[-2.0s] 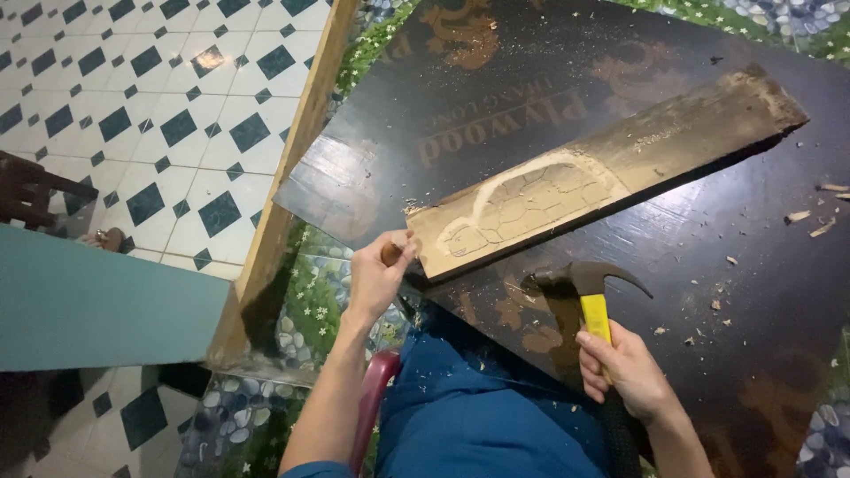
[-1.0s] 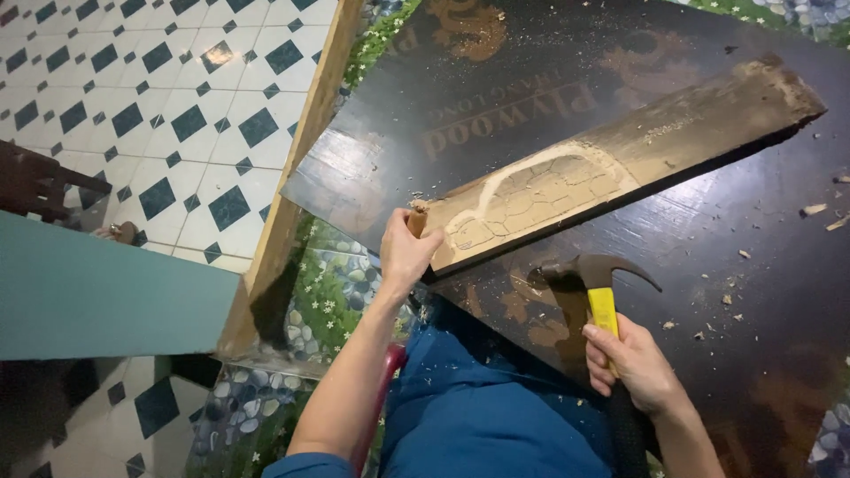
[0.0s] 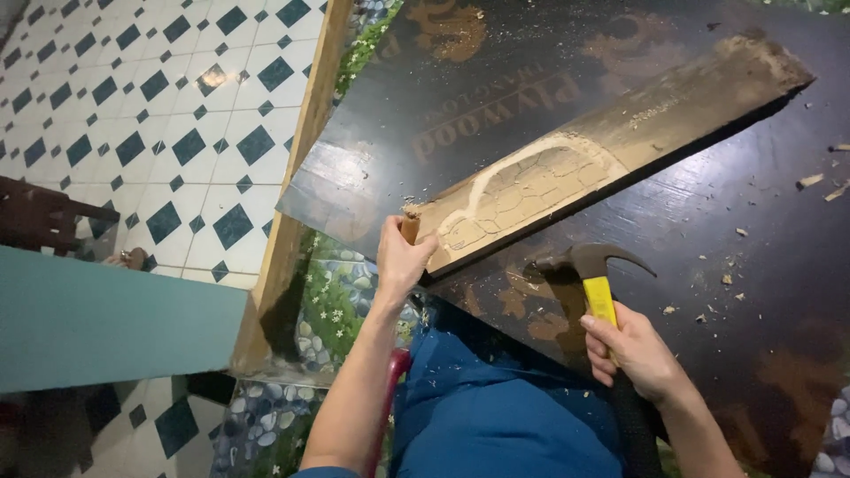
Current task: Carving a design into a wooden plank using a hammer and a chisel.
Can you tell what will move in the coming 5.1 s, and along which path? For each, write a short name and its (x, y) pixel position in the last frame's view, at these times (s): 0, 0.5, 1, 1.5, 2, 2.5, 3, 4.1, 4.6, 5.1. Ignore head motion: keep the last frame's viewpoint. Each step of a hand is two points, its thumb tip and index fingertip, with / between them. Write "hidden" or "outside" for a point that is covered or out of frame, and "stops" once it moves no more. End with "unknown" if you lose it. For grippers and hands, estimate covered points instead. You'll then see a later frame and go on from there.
carved wooden plank: (604, 155) (604, 155) (604, 155) (604, 155) (604, 155) (604, 155) (604, 155) (604, 155) (604, 155) (578, 176)
claw hammer with yellow and black handle: (610, 339) (612, 340) (613, 341) (613, 326) (617, 311) (610, 315) (613, 318) (612, 334) (628, 333) (607, 244)
wooden-handled chisel: (409, 230) (410, 235) (426, 274) (457, 302) (494, 309) (490, 313) (489, 313) (519, 279) (399, 242) (408, 240)
left hand: (433, 238)/(412, 225) (439, 244)/(416, 225) (451, 268)/(450, 245) (461, 314)/(480, 289) (502, 316)/(508, 301) (500, 321)/(499, 313) (499, 319)/(501, 313) (545, 275)/(538, 273) (411, 237)/(410, 220) (427, 234)/(413, 235)
right hand: (587, 318)/(584, 323) (591, 319)/(588, 324) (594, 320)/(589, 323) (593, 313)/(594, 315) (600, 295)/(597, 300) (597, 300)/(591, 303) (600, 301)/(594, 306) (600, 325)/(599, 340) (614, 330)/(612, 331) (591, 224)/(591, 213)

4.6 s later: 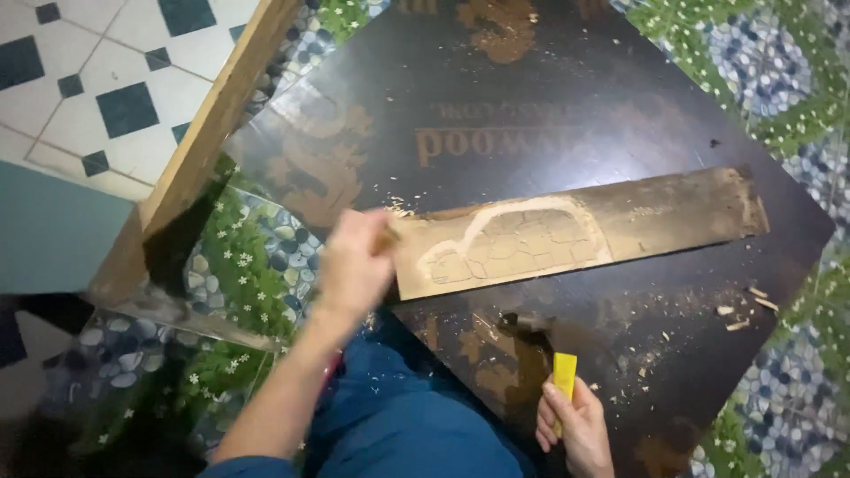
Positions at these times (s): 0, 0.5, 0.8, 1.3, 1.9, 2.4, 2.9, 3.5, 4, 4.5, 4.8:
carved wooden plank: (584, 230) (575, 231) (566, 232) (573, 222) (477, 253) (512, 269) (539, 282) (547, 268) stops
claw hammer with yellow and black handle: (560, 396) (589, 323) (593, 305) (621, 286) (584, 252) (630, 420) (626, 449) outside outside outside outside
wooden-handled chisel: (377, 242) (378, 232) (377, 247) (466, 350) (530, 382) (515, 323) (533, 347) (581, 435) (680, 444) (680, 428) (693, 358)
left hand: (393, 240)/(398, 220) (404, 234)/(385, 227) (403, 252)/(386, 247) (484, 381)/(474, 353) (542, 405)/(528, 394) (538, 347)/(526, 332) (538, 371)/(552, 349) (599, 467)/(606, 451) outside/(710, 470) (698, 467)/(713, 447) (729, 382)/(714, 373)
right hand: (549, 389)/(546, 388) (583, 298)/(583, 285) (589, 282)/(594, 276) (608, 249)/(616, 234) (565, 253)/(561, 241) (631, 384)/(635, 372) (628, 411)/(626, 412) (630, 457)/(624, 454) outside/(646, 470) outside (647, 472)/(641, 471)

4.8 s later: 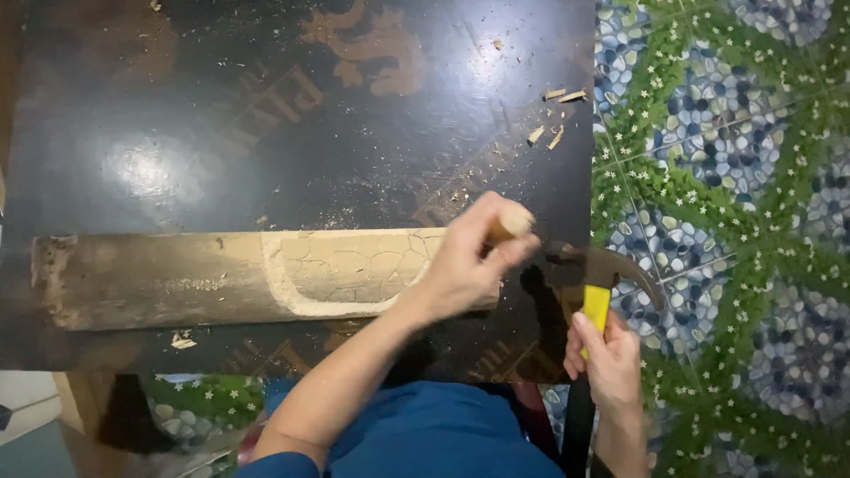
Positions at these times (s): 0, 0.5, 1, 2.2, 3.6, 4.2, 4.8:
claw hammer with yellow and black handle: (588, 348) (586, 344) (580, 342) (656, 287) (619, 277) (614, 280) (604, 279)
wooden-handled chisel: (491, 236) (475, 212) (482, 207) (497, 208) (489, 213) (463, 198) (466, 207)
left hand: (530, 243)/(528, 232) (514, 210)/(509, 209) (520, 200)/(513, 203) (529, 216)/(524, 208) (527, 216)/(512, 214) (506, 196)/(491, 201) (508, 202)/(491, 209)
right hand: (579, 319)/(576, 321) (578, 305)/(579, 314) (571, 305)/(574, 316) (634, 266)/(632, 272) (591, 253)/(582, 254) (591, 256)/(575, 263) (581, 258)/(571, 265)

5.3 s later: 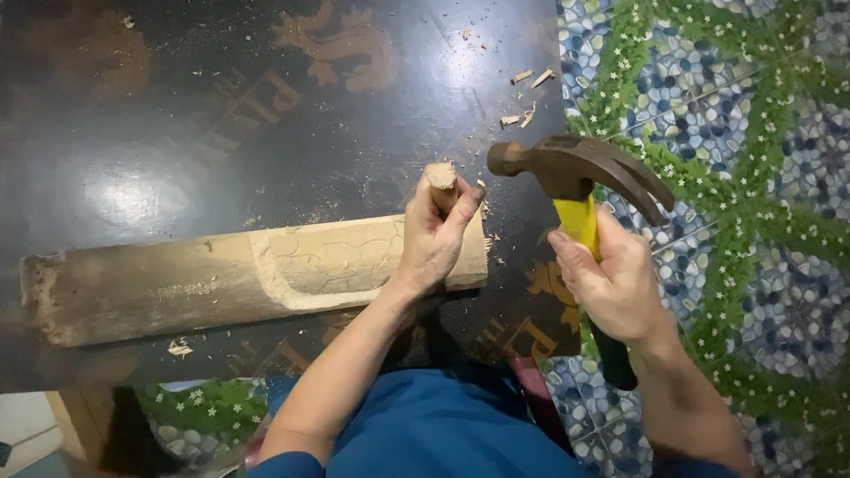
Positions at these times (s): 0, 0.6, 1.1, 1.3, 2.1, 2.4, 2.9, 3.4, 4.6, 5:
claw hammer with yellow and black handle: (586, 255) (585, 255) (582, 255) (581, 255) (581, 254) (580, 255) (574, 254) (577, 251) (577, 338) (570, 337)
wooden-handled chisel: (442, 198) (442, 197) (442, 201) (443, 202) (442, 202) (441, 202) (443, 200) (448, 202) (448, 306) (436, 320)
left hand: (483, 190)/(468, 202) (481, 189)/(470, 199) (483, 192)/(470, 202) (484, 193)/(470, 205) (485, 193)/(467, 207) (483, 192)/(468, 204) (482, 189)/(467, 201) (488, 196)/(470, 204) (466, 317)/(446, 254) (467, 327)/(459, 263)
right hand: (560, 236)/(555, 246) (559, 234)/(555, 246) (556, 235)/(555, 248) (557, 235)/(554, 246) (555, 238)/(549, 244) (551, 239)/(547, 243) (545, 238)/(541, 242) (552, 233)/(548, 244) (562, 314)/(558, 317) (557, 314)/(553, 318)

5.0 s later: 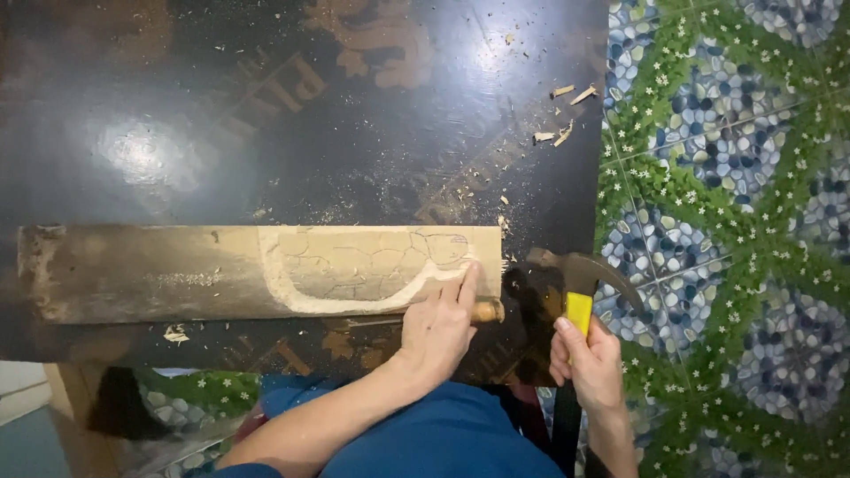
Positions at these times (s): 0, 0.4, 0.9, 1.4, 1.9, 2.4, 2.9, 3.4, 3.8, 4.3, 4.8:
claw hammer with yellow and black handle: (572, 351) (565, 347) (572, 342) (605, 350) (607, 351) (619, 352) (640, 345) (649, 334) (623, 341) (606, 353) (529, 322)
wooden-handled chisel: (438, 315) (431, 321) (473, 358) (550, 283) (555, 272) (552, 267) (550, 250) (545, 218) (464, 187) (441, 224) (191, 233)
left hand: (468, 325)/(470, 261) (464, 330)/(456, 263) (504, 380)/(509, 363) (613, 315)/(608, 296) (619, 294)/(608, 272) (612, 290)/(601, 268) (616, 260)/(599, 246) (605, 207)/(587, 194) (518, 175)/(504, 163) (482, 221)/(514, 234) (231, 246)/(216, 220)
right hand: (563, 325)/(557, 328) (556, 322)/(552, 324) (564, 316)/(559, 320) (608, 323)/(599, 325) (608, 319)/(600, 318) (624, 314)/(618, 317) (642, 309)/(636, 306) (650, 301)/(640, 305) (619, 312)/(613, 309) (594, 328)/(591, 325) (517, 297)/(516, 292)

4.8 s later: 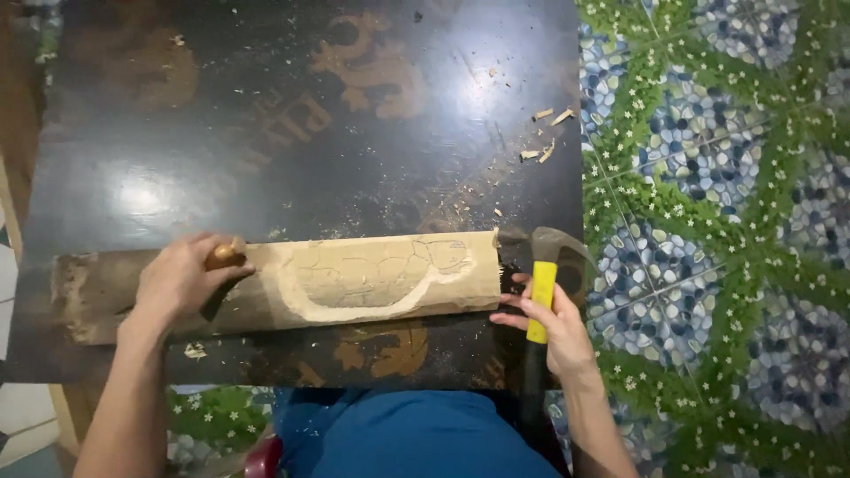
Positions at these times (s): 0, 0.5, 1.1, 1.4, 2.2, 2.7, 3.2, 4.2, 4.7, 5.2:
carved wooden plank: (279, 287) (298, 272) (350, 267) stops
claw hammer with yellow and black handle: (538, 325) (503, 205) (521, 252) (551, 285) (560, 282) (565, 285) (568, 285) (554, 276) (535, 278) (527, 283)
wooden-handled chisel: (215, 260) (229, 279) (402, 201) (446, 187) (473, 195) (462, 181) (454, 166) (457, 170) stops
left hand: (251, 271)/(237, 248) (266, 285)/(249, 274) (425, 226)/(420, 194) (487, 207)/(477, 177) (502, 224)/(509, 196) (494, 198)/(497, 180) (491, 182)/(490, 163) (493, 178)/(490, 169) (485, 186)/(485, 171) (487, 186)/(481, 175)
right hand: (524, 302)/(523, 297) (500, 170)/(512, 163) (516, 220)/(512, 214) (541, 262)/(540, 257) (550, 263)/(549, 257) (555, 268)/(555, 261) (558, 270)/(558, 261) (556, 250)/(548, 249) (537, 256)/(530, 253) (527, 260)/(519, 261)

